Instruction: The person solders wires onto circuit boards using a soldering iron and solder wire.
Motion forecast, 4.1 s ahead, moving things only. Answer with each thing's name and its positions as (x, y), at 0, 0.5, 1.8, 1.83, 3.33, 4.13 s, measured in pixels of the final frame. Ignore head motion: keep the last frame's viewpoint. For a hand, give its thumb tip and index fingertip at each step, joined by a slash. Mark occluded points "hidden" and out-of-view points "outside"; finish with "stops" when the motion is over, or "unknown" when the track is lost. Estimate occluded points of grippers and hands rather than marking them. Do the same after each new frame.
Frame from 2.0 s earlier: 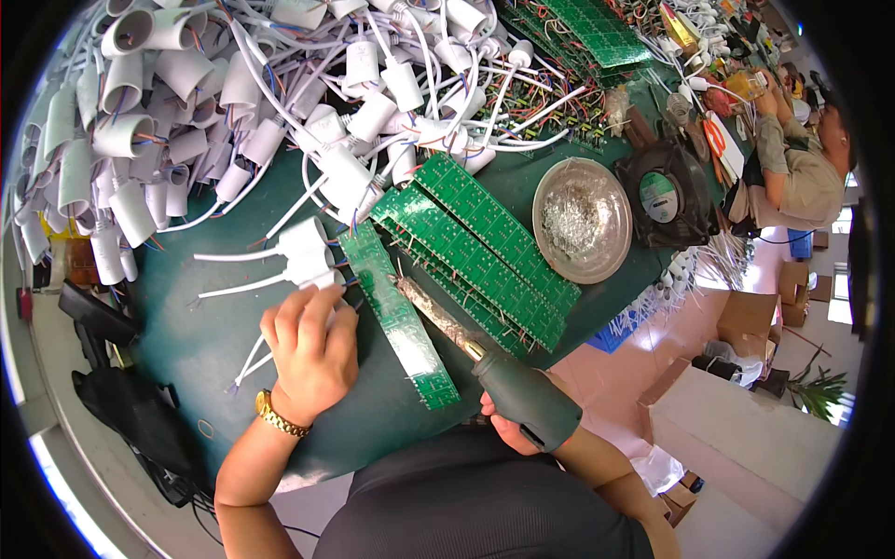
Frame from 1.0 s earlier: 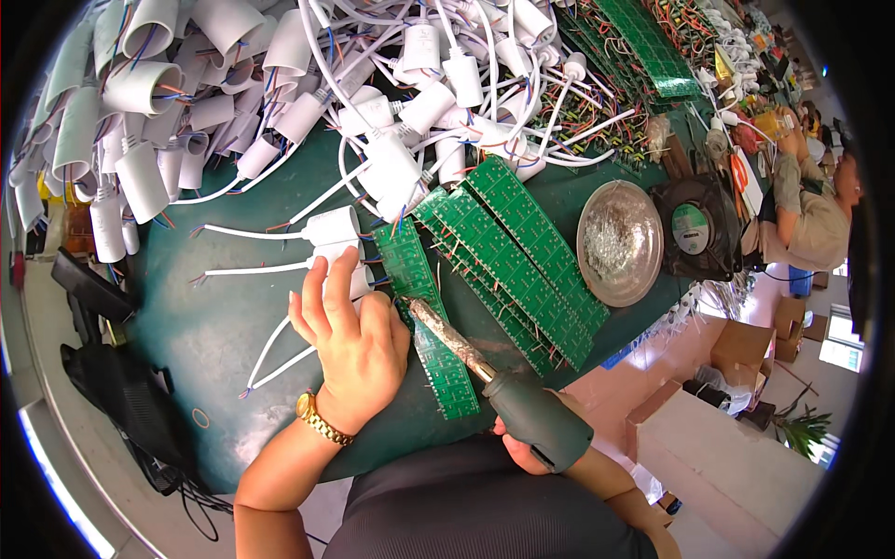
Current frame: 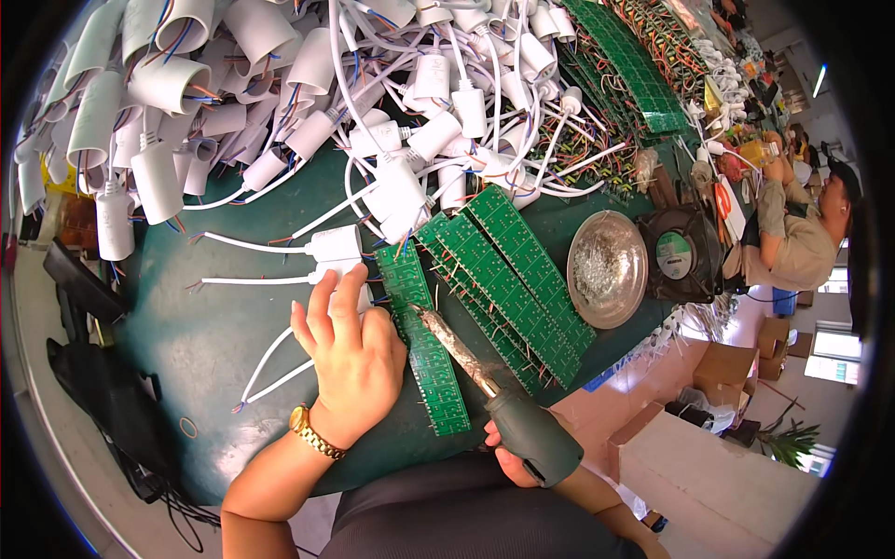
soldering gun with dark green handle: (506, 408) (514, 406) (516, 401) (518, 397) (494, 408) (480, 417)
left hand: (378, 332)/(377, 324) (374, 336)/(376, 331) (375, 333)/(378, 329) (378, 334)/(380, 328) (370, 348)/(383, 346) (377, 347)/(391, 345)
right hand: (495, 442)/(493, 433) (497, 443)/(497, 424) (499, 442)/(498, 415) (499, 442)/(498, 421) (480, 449)/(485, 435) (470, 459)/(473, 437)

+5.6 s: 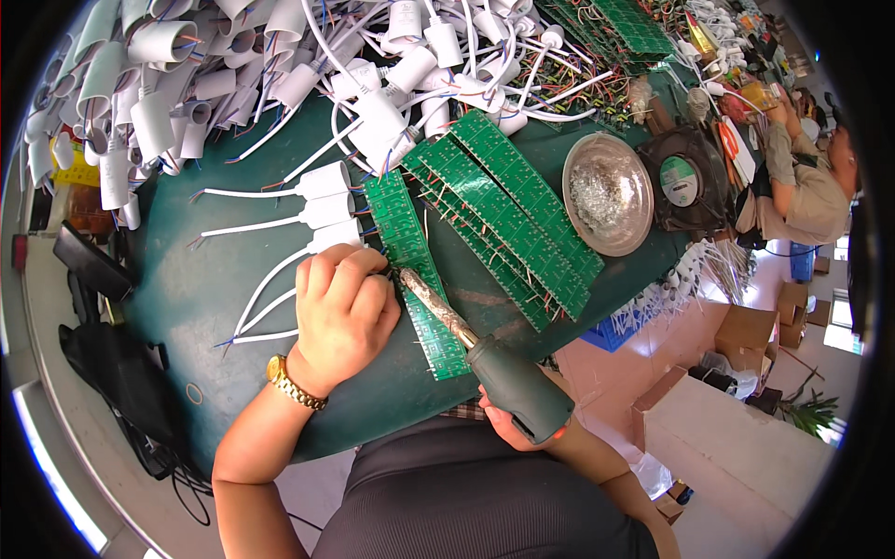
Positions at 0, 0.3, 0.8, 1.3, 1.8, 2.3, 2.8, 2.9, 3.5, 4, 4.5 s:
soldering gun with dark green handle: (488, 358) (505, 373) (514, 356) (515, 351) (516, 367) (508, 367) (509, 373) (517, 374) (523, 371) (571, 340) (566, 350)
right hand: (480, 410)/(483, 391) (489, 415)/(491, 395) (497, 408)/(490, 374) (498, 406)/(493, 369) (502, 409)/(502, 386) (497, 414)/(498, 393) (497, 416)/(501, 385) (500, 416)/(505, 385) (504, 412)/(506, 383) (550, 396)/(536, 356) (531, 398)/(520, 370)

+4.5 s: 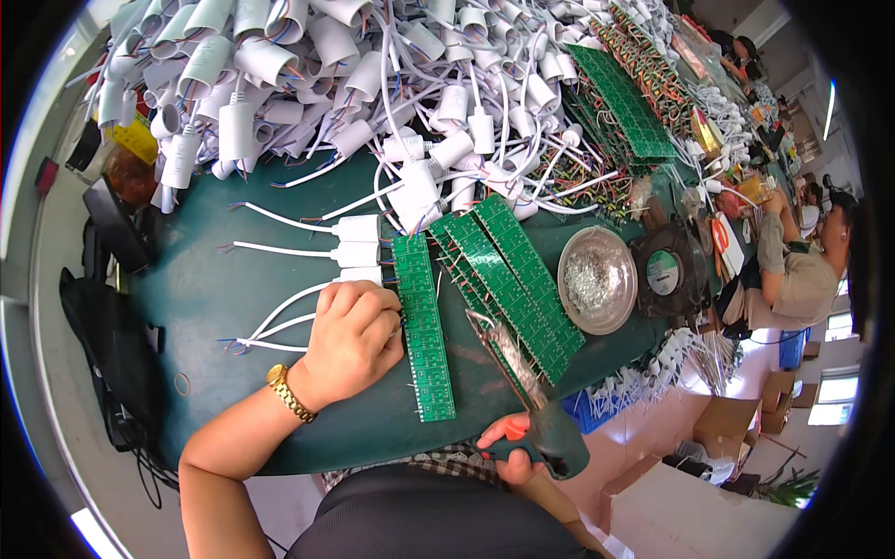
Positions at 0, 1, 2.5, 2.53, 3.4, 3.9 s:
soldering gun with dark green handle: (544, 412) (510, 414) (516, 412) (516, 412) (495, 419) (504, 415)
white lamp socket with cable: (362, 307) (367, 329) (377, 365) (379, 368) (363, 354) (367, 332)
left hand: (386, 330)/(394, 322) (337, 363)/(332, 339) (391, 384)/(402, 361) (391, 386)/(404, 367) (376, 362)/(387, 355) (383, 335)/(386, 331)
right hand: (507, 451)/(500, 426) (487, 439)/(481, 424) (487, 446)/(487, 423) (487, 447)/(487, 424) (474, 433)/(469, 431) (475, 459)/(477, 435)

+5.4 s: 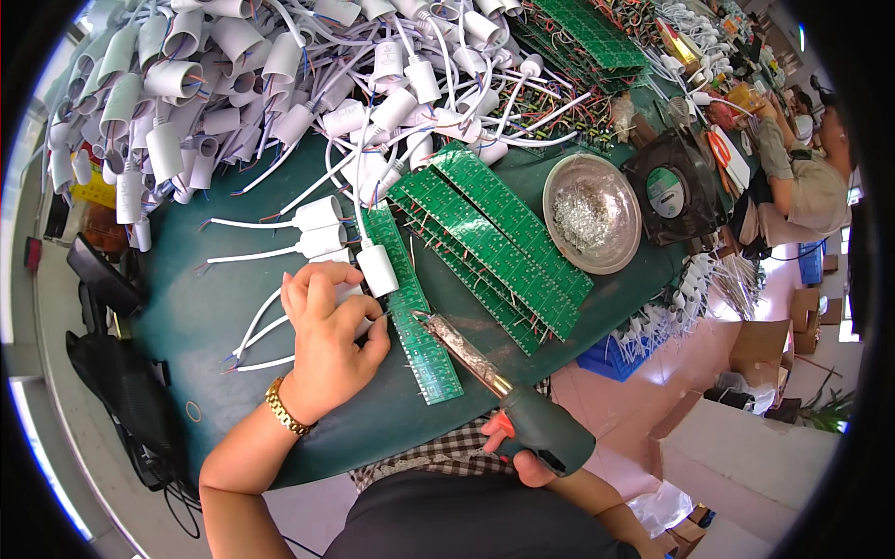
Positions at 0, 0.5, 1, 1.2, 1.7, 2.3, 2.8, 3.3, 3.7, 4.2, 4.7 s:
soldering gun with dark green handle: (519, 402) (525, 398) (515, 400) (499, 398) (521, 407) (525, 399) (531, 393) (545, 380) (539, 386) (523, 392) (514, 423)
left hand: (375, 324)/(373, 319) (373, 323)/(372, 316) (375, 329)/(375, 322) (373, 328)/(375, 321) (377, 325)/(377, 318) (376, 324)/(377, 317) (377, 331)/(375, 312) (391, 119)/(398, 77) unknown
right hand: (499, 452)/(490, 432) (516, 461)/(498, 419) (513, 461)/(499, 421) (495, 455)/(492, 425) (498, 464)/(495, 428) (504, 452)/(497, 433) (513, 439)/(509, 426) (529, 433)/(524, 400) (522, 435)/(520, 403) (513, 446)/(509, 402) (491, 463)/(502, 438)

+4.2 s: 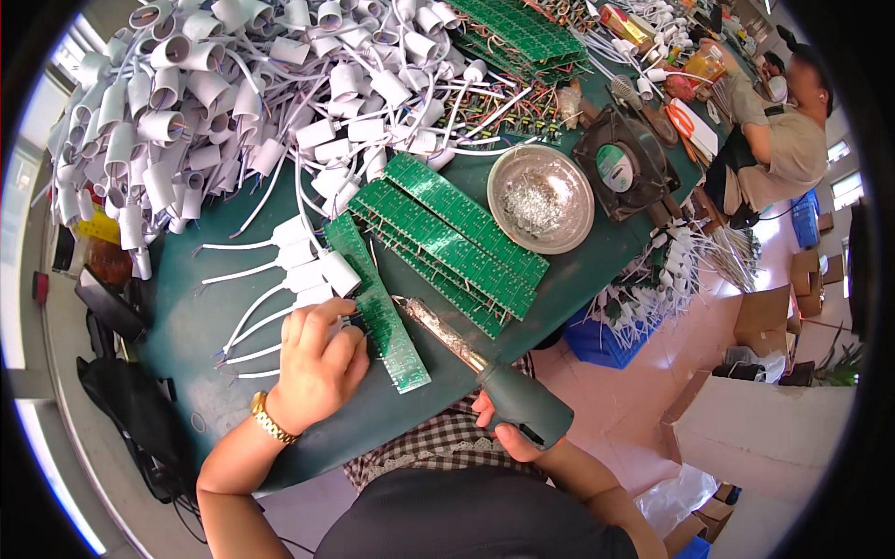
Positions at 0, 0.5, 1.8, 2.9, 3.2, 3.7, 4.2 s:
soldering gun with dark green handle: (498, 379) (493, 411) (511, 401) (505, 415) (526, 405) (524, 380) (530, 372)
white lamp socket with cable: (337, 337) (343, 346) (344, 348) (342, 348) (344, 347) (345, 347) (351, 316)
left hand: (351, 351)/(359, 341) (357, 343)/(357, 341) (359, 339)/(357, 335) (358, 345)/(358, 340) (361, 343)/(360, 340) (315, 376)/(319, 358) (371, 181)/(373, 149)
right hand: (494, 432)/(486, 390) (477, 452)/(482, 425) (491, 454)/(493, 424) (495, 457)/(495, 433) (496, 447)/(497, 427) (503, 439)/(504, 402) (512, 423)/(512, 397)

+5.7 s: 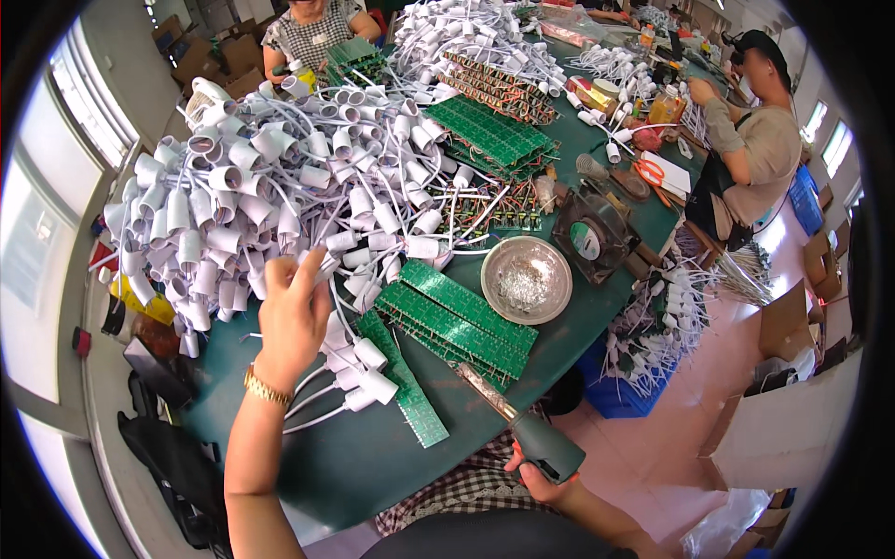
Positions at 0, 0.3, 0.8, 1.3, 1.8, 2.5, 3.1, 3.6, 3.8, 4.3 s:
soldering gun with dark green handle: (524, 426) (531, 428) (516, 456) (512, 472) (510, 471) (534, 456) (512, 467) (516, 470) (513, 472) (525, 466)
white lamp socket with cable: (313, 266) (335, 413) (379, 431) (382, 431) stops
left hand: (316, 290)/(317, 259) (342, 429)/(351, 415) (392, 423)/(392, 418) (390, 421)/(392, 419) (392, 420)/(393, 417) (394, 416)/(395, 411) (396, 421)/(397, 418) (394, 420)/(394, 416) (394, 421)/(395, 417) (399, 419)/(396, 410)
right hand: (518, 471)/(514, 444) (520, 471)/(518, 440) (508, 490)/(500, 477) (506, 492)/(505, 479) (508, 497)/(514, 482) (513, 506)/(511, 473) (509, 509)/(506, 483) (510, 498)/(507, 486) (506, 499)/(505, 483) (508, 493)/(509, 474)

